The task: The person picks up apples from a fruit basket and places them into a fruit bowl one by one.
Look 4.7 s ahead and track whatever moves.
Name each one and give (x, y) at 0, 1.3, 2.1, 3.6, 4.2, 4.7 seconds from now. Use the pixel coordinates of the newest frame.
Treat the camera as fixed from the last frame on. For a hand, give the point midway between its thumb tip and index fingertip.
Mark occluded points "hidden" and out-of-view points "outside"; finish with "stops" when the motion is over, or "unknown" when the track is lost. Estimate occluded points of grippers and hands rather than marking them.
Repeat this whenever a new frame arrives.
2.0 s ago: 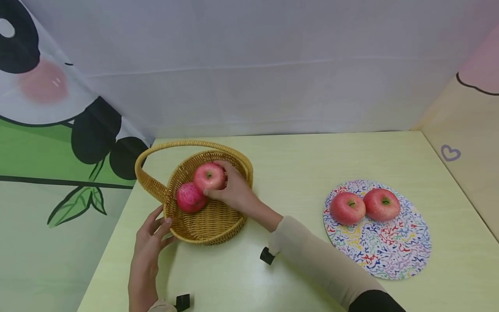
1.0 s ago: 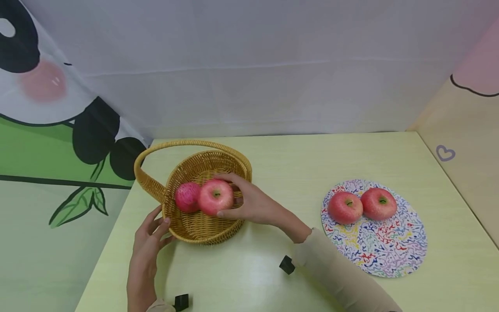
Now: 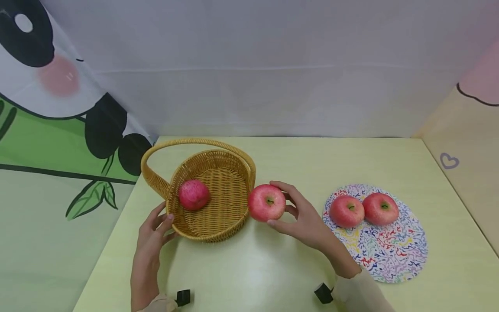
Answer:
red apple: (267, 203) (351, 211) (390, 221) (389, 245) stops
right hand: (261, 202) (347, 212) (386, 222) (384, 244) stops

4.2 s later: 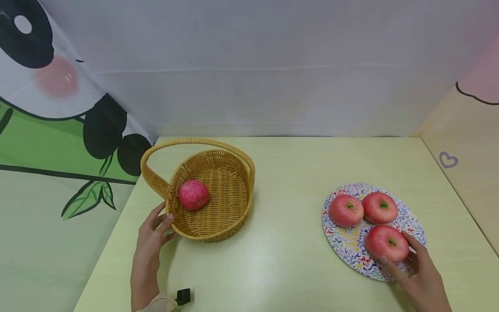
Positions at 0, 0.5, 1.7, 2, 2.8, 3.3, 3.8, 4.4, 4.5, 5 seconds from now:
right hand: (381, 243) (384, 242) (380, 223) (365, 219) (301, 208) (265, 203) (237, 200) (206, 192) (203, 193) (194, 196)

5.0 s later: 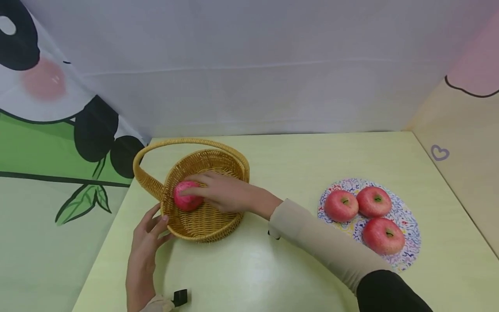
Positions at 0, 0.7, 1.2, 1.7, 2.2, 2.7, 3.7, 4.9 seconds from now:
dark pink apple: (189, 196) (189, 196) (186, 196) (187, 196) (184, 195) (188, 191) (196, 195) (253, 214)
right hand: (188, 197) (184, 196) (177, 199) (177, 196) (173, 196) (176, 189) (189, 194) (243, 215)

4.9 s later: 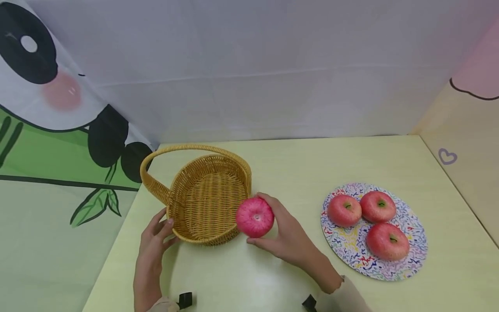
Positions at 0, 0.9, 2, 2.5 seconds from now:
dark pink apple: (255, 217) (328, 229) (346, 240) (346, 240)
right hand: (245, 217) (318, 226) (338, 236) (338, 237)

